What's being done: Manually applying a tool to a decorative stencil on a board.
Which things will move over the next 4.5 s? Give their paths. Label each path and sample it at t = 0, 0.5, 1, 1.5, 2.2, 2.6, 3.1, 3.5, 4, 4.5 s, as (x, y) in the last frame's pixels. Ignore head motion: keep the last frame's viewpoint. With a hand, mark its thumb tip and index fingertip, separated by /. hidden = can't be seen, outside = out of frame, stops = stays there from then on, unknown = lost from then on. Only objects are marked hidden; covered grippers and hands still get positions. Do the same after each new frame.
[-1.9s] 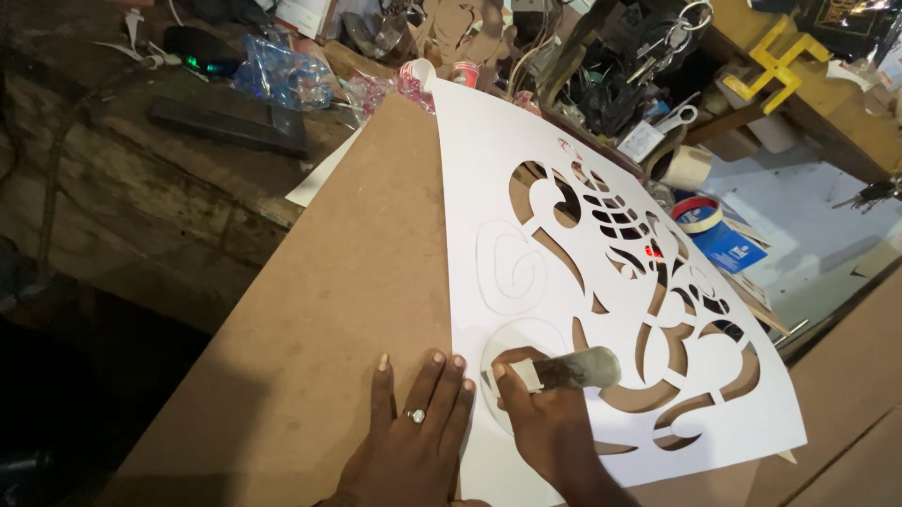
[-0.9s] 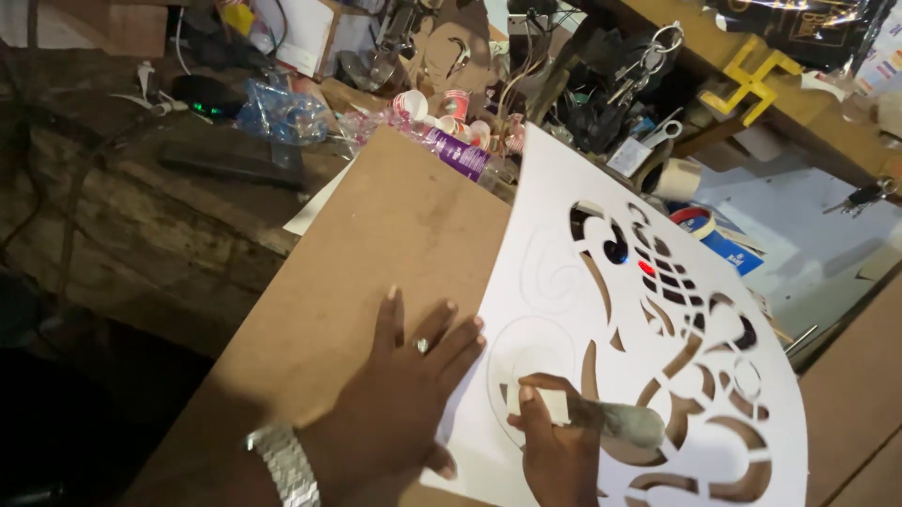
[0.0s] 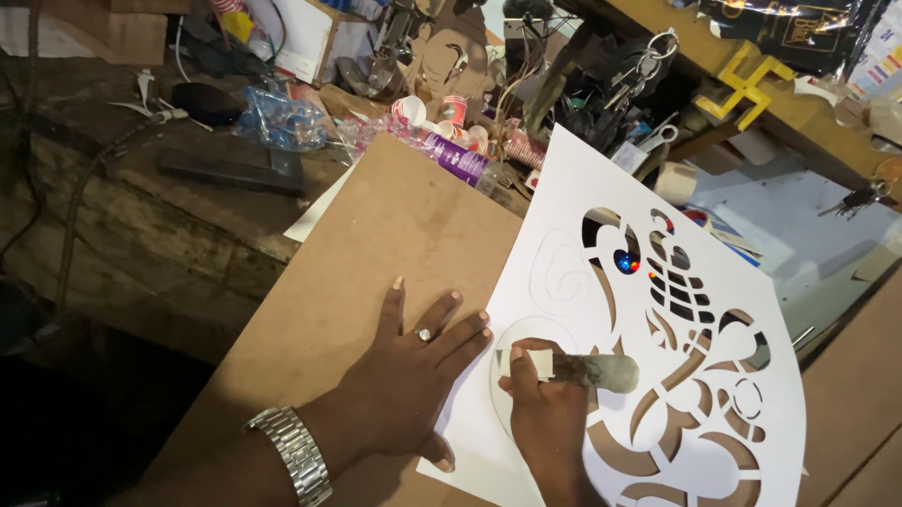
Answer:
metal cutting knife with taped grip: (571, 369) (566, 364) (563, 366) (562, 371) (557, 386) (559, 391) (562, 407) (579, 423) (601, 425) (620, 432)
left hand: (446, 473)/(488, 328) (446, 471)/(487, 327) (446, 474)/(485, 329) (447, 473)/(483, 331) (445, 473)/(483, 331) (445, 473)/(483, 331) (443, 472)/(483, 331) (446, 473)/(485, 332) (446, 468)/(489, 328) (495, 460)/(515, 357)
right hand: (519, 351)/(513, 350) (514, 352)/(508, 354) (508, 360)/(506, 368) (505, 373)/(506, 378) (510, 400)/(509, 394) (515, 412)/(512, 406) (523, 432)/(520, 421) (529, 446)/(531, 445) (547, 414)/(551, 405) (554, 431)/(552, 418)

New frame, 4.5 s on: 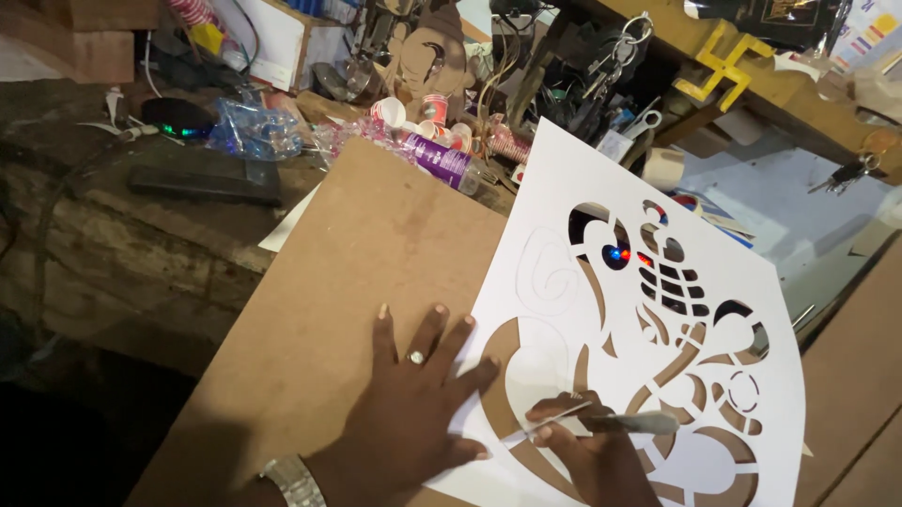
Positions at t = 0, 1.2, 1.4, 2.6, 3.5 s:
white paper stencil sheet: (634, 341) (652, 336) (676, 354) (658, 307) (658, 307)
metal cutting knife with taped grip: (609, 422) (600, 440) (603, 439) (681, 358) (685, 358)
left hand: (481, 463)/(494, 357) (475, 469)/(484, 431) (511, 386)/(518, 343) (546, 353)/(553, 297) (544, 354)/(551, 294)
right hand: (543, 427)/(541, 414) (551, 407)/(549, 392) (562, 398)/(557, 387) (603, 338)/(609, 336) (602, 337)/(607, 343)

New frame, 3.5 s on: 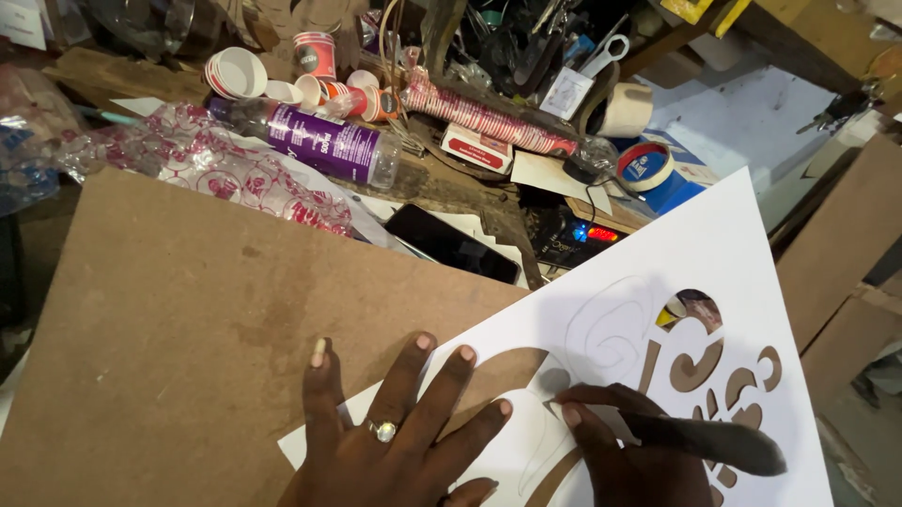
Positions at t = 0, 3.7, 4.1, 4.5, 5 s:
metal cutting knife with taped grip: (669, 432) hidden (675, 406) (672, 401) (665, 381)
left hand: (492, 490)/(496, 403) (480, 482)/(490, 403) (480, 489)/(491, 407) (481, 486)/(491, 404) (476, 475)/(485, 398)

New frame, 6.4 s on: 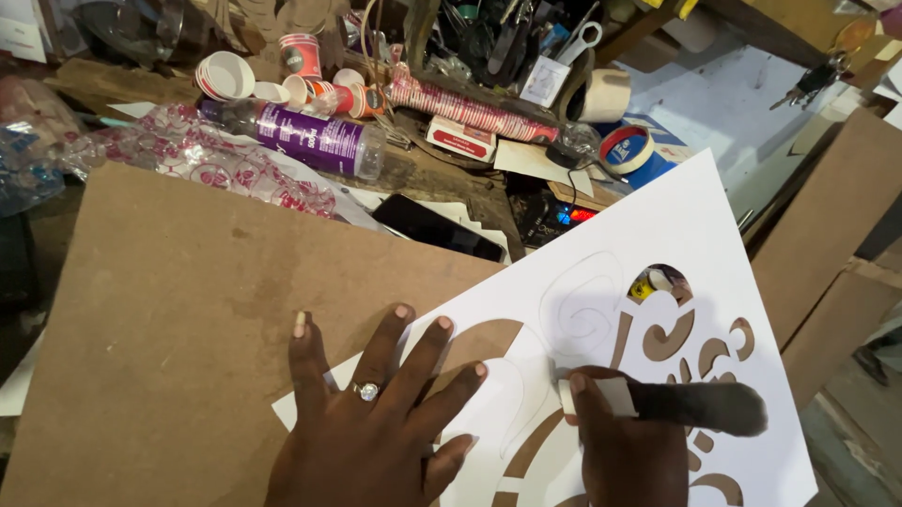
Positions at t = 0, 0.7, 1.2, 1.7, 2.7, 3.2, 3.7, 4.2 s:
metal cutting knife with taped grip: (660, 401) (650, 433) (639, 446) (627, 451) (610, 463) (602, 473) (620, 462) (639, 451)
right hand: (574, 375)/(574, 382) (576, 398)/(573, 404) (563, 409)/(559, 419) (551, 418)/(547, 425) (534, 432)/(532, 438) (521, 439)/(526, 435) unknown

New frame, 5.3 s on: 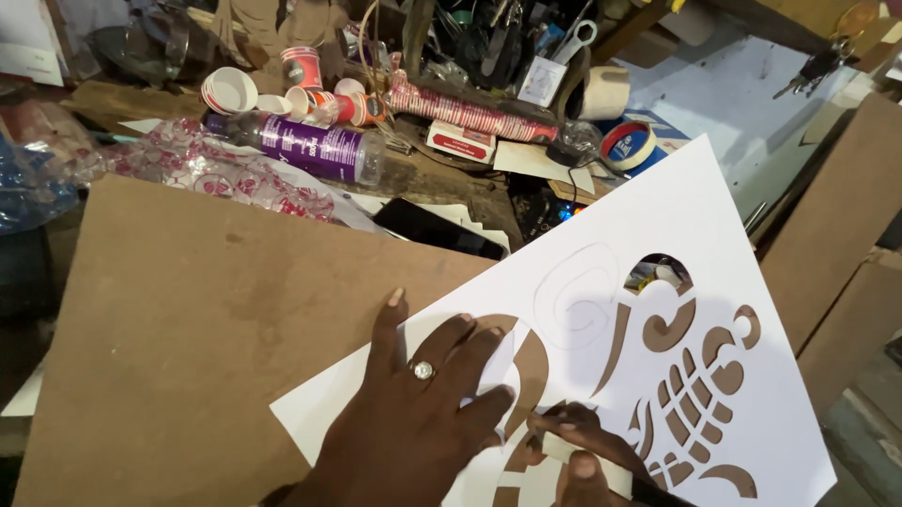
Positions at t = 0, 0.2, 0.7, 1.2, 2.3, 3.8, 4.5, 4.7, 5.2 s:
white paper stencil sheet: (617, 359) (617, 359) (617, 359) (617, 359) (606, 373) (539, 384) (510, 421) stops
metal cutting knife with taped grip: (627, 482) (629, 483) (657, 478) (661, 484) (626, 492) (518, 411) (495, 386) (496, 385) (471, 380)
curved white paper cutout: (507, 375) (506, 393) (522, 398) (541, 403) hidden hidden hidden hidden hidden
left hand: (493, 442)/(496, 394) (497, 440)/(513, 407) (525, 422)/(552, 416) (511, 381)/(527, 367) (384, 389)/(371, 332) (375, 497)/(345, 387) (363, 503)/(349, 390) (363, 503)/(350, 390) outside/(346, 396)
right hand: (585, 456)/(566, 428) (590, 460)/(575, 433) (621, 452)/(605, 425) (627, 449)/(605, 433) (576, 461)/(561, 434) (456, 412)/(453, 395) (437, 399)/(439, 382) (439, 402)/(444, 386) (418, 402)/(425, 386)

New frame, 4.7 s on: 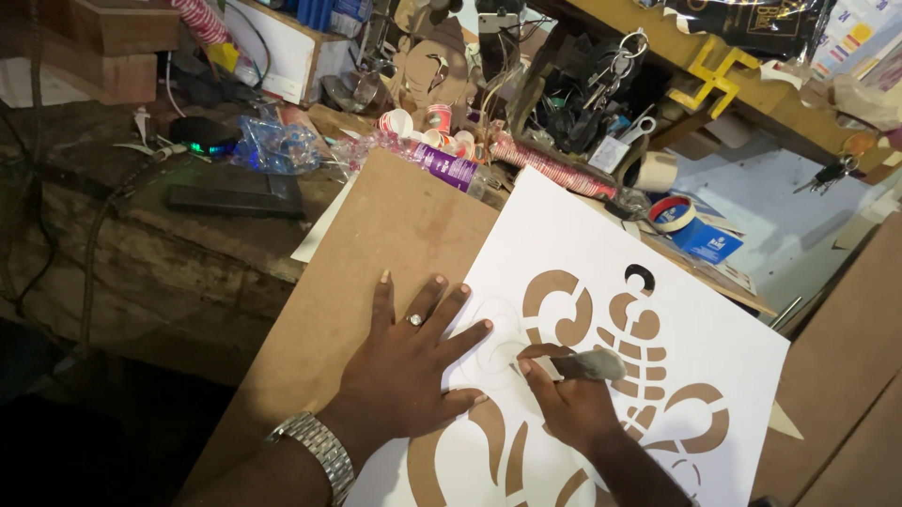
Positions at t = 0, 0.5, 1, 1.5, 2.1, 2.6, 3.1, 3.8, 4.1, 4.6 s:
white paper stencil sheet: (589, 372) (589, 372) (589, 372) (589, 372) (589, 372) (589, 372) (601, 361) (612, 351) stops
metal cutting knife with taped grip: (569, 366) (554, 352) (550, 351) (573, 351) (556, 348) (562, 352) (616, 404) (562, 382) (565, 385) (564, 396)
left hand: (480, 398)/(482, 323) (476, 401)/(480, 326) (471, 400)/(478, 323) (472, 399)/(476, 324) (472, 400)/(477, 323) (473, 401)/(478, 324) (479, 403)/(480, 319) (488, 402)/(462, 317) stops
right hand: (526, 369)/(527, 364) (516, 356)/(516, 356) (516, 368)/(517, 367) (527, 361)/(529, 357) (517, 357)/(516, 352) (526, 368)/(526, 364) (570, 361)/(573, 350) (516, 361)/(507, 365) stops

